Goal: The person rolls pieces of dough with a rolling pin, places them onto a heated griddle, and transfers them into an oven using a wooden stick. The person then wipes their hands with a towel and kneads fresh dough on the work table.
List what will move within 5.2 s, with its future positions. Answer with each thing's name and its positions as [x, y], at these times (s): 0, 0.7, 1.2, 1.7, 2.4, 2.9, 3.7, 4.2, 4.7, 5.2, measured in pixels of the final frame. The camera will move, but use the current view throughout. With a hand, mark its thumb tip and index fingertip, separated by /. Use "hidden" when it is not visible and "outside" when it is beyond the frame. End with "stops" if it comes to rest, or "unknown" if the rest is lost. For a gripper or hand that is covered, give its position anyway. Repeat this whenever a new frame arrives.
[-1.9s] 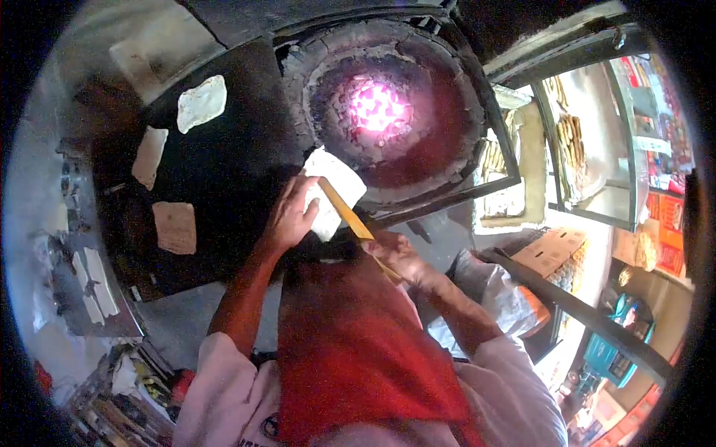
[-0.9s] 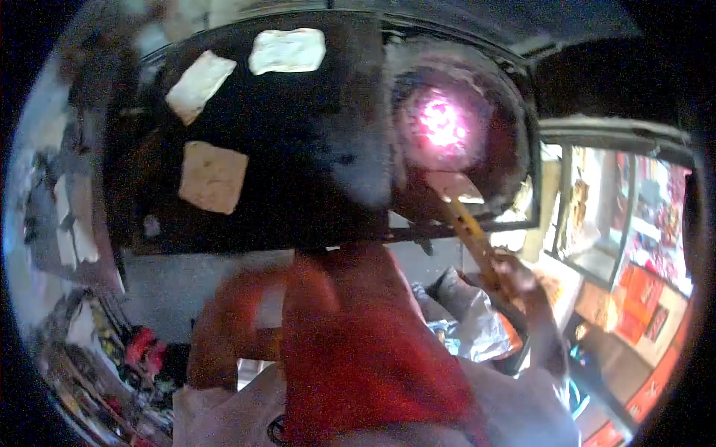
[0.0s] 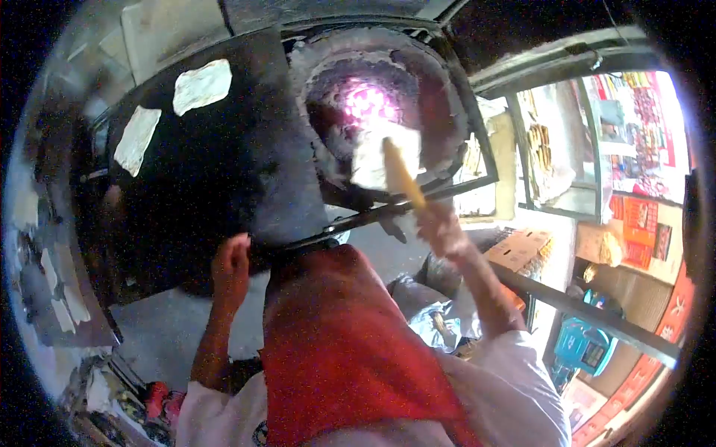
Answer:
wooden tongs: [407, 184] [462, 164] [229, 138] [386, 113] [456, 93] [256, 167] [242, 172] [418, 58] [408, 51] [518, 189]
part-cooked flatbread: [386, 156] [430, 140] stops
part-cooked flatbread: [202, 86] [202, 86] [200, 87] [358, 87] [421, 84] stops
part-cooked flatbread: [136, 140] [136, 140] [136, 140] [136, 140] [136, 140] [136, 140] [218, 160] [387, 52] [371, 60] [374, 58]
left hand: [242, 247]/[243, 237] [234, 325]/[238, 323] [220, 314]/[225, 308] [232, 316]/[239, 315] [251, 325]/[258, 323] [246, 310]/[249, 308] [238, 324]/[245, 319] [260, 312]/[265, 309] [258, 350]/[264, 354] [114, 261]/[108, 261]
right hand: [419, 222]/[412, 211] [451, 186]/[456, 175] [226, 142]/[231, 161] [406, 152]/[408, 149] [463, 104]/[470, 94] [286, 184]/[295, 193] [267, 185]/[269, 194] [438, 70]/[446, 62] [422, 61]/[418, 50] [509, 204]/[521, 190]

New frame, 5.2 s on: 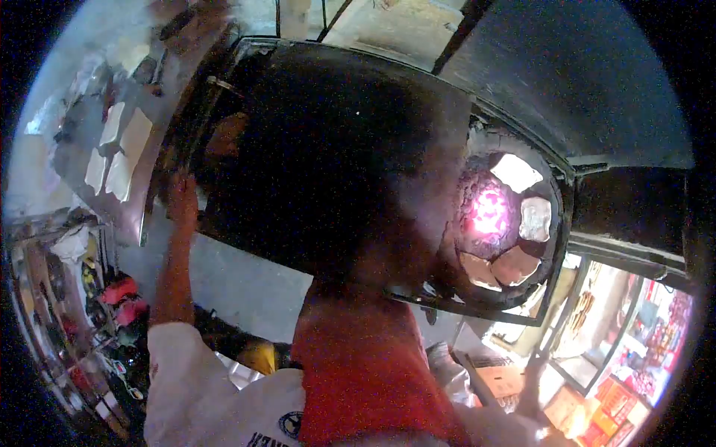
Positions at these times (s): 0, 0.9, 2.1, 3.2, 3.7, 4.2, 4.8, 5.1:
wooden tongs: [548, 341] [409, 394] [406, 334] [240, 271] [215, 229] stops
black sliding griddle plate: [330, 168] [404, 188] [499, 224] stops
flat raw dough sheet: [120, 177] [120, 177] [120, 177] [120, 177] [120, 177] [130, 175] [178, 245] [321, 244]
left hand: [191, 179]/[184, 174] [299, 136]/[309, 133] [331, 287]/[338, 278] [129, 249]/[133, 246] [123, 159]/[125, 154] [132, 160]/[132, 147] [142, 218]/[161, 200] [278, 217]/[291, 206]
right hand: [534, 347]/[549, 342] [405, 405]/[404, 408] [411, 391]/[407, 374] [214, 300]/[217, 299] [180, 290]/[194, 287] [181, 280]/[194, 274] [164, 266]/[175, 247] [357, 274]/[360, 260]

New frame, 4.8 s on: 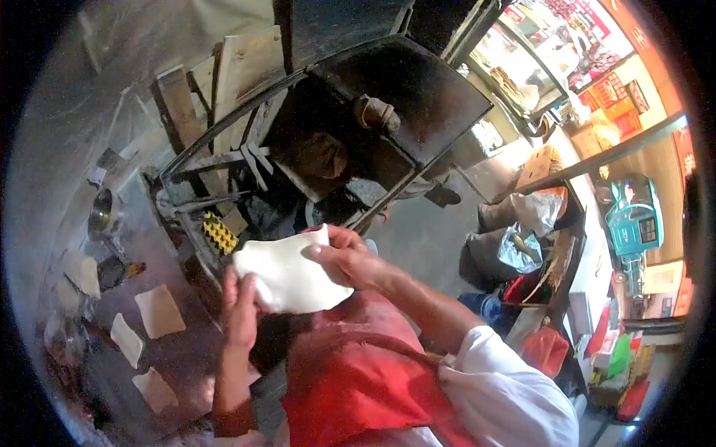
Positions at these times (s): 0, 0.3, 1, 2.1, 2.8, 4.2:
flat raw dough sheet: [293, 272] [358, 182] [371, 77] stops
flat raw dough sheet: [159, 311] [159, 311] [159, 311] [185, 277] [415, 93] [415, 79]
left hand: [250, 277]/[246, 259] [328, 170]/[323, 171] [217, 249]/[219, 249] [167, 278]/[163, 265] [406, 79]/[389, 73] [295, 323]/[298, 315]
right hand: [311, 252]/[300, 243] [390, 141]/[382, 140] [366, 161]/[361, 162] [249, 285]/[251, 257] [438, 75]/[428, 82] [371, 330]/[372, 320]

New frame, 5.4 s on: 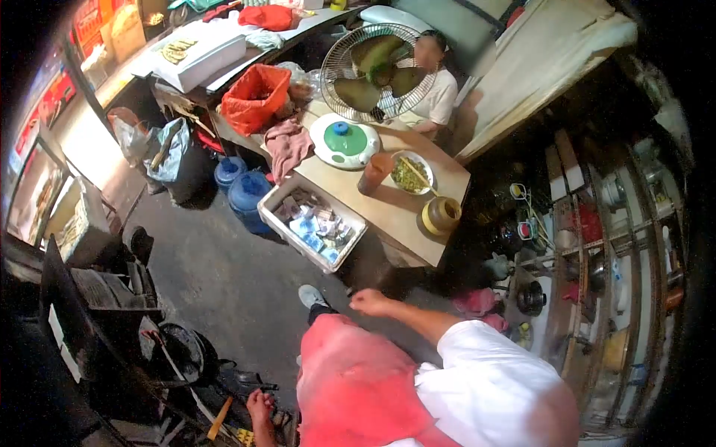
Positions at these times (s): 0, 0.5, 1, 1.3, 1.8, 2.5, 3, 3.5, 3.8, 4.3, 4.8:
pink towel: [288, 145] [288, 145] [257, 158] [253, 335] [261, 434] [233, 401] [307, 374] [274, 438] outside outside [282, 406]
left hand: [260, 392]/[258, 387] [286, 399]/[285, 397] [266, 340]/[265, 339] [273, 348]/[256, 326] outside/[264, 427] [223, 415]/[226, 387] [339, 386]/[334, 346] outside/[271, 437] outside outside/[246, 445] [303, 390]/[253, 377]
right hand: [349, 305]/[353, 306] [288, 161]/[292, 167] [249, 168]/[250, 162] [282, 364]/[277, 356] [313, 441]/[301, 440] [185, 384]/[173, 388] [201, 340]/[198, 338] outside outside [275, 347]/[274, 330] [331, 304]/[338, 315]

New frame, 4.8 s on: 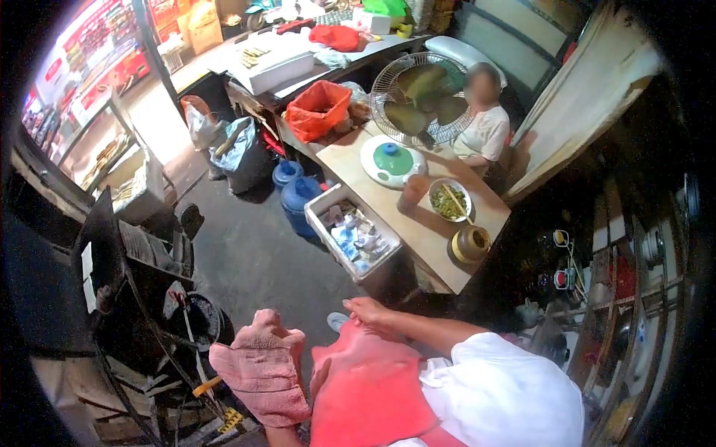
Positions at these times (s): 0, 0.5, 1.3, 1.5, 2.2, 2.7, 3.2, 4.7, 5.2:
pink towel: [264, 369] [261, 376] [277, 334] [276, 311] [262, 371] [278, 443] outside [257, 401] [313, 285]
left hand: [285, 356]/[248, 332] [284, 350]/[244, 326] [296, 330]/[255, 299] [279, 354]/[253, 317] [263, 372]/[236, 360] [194, 392]/[201, 362] [264, 420]/[258, 396] [262, 408]/[261, 408] [281, 315]/[267, 306]
right hand: [344, 301]/[349, 314] [318, 311]/[322, 311] [281, 349]/[252, 327] [279, 309]/[251, 301] [236, 384]/[208, 353] [260, 363]/[250, 346] [271, 361]/[270, 363] [281, 376]/[281, 368] [312, 278]/[307, 257]

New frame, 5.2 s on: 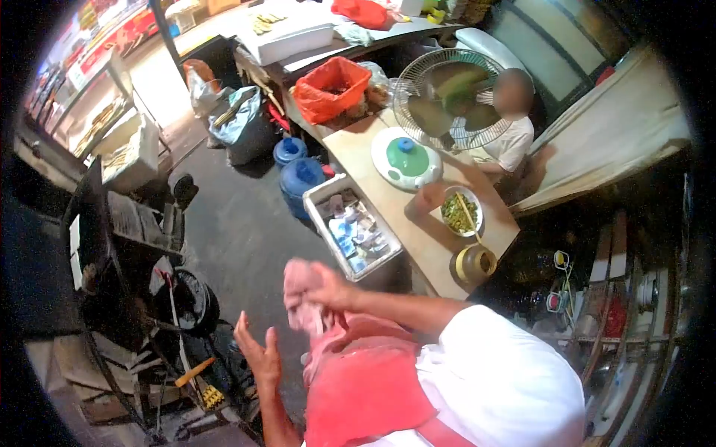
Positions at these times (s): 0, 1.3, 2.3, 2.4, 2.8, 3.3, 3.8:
pink towel: [304, 295] [354, 130] [354, 130] [354, 130] hidden hidden hidden
left hand: [268, 330]/[254, 317] [252, 432]/[251, 424] [284, 418]/[284, 414] [283, 417]/[282, 414] [271, 421]/[270, 416] outside outside
right hand: [305, 296]/[301, 268] [175, 359]/[174, 346] [316, 318]/[324, 311] [311, 316]/[319, 309] [276, 328]/[276, 319] [296, 354]/[289, 346] [285, 395]/[283, 377]

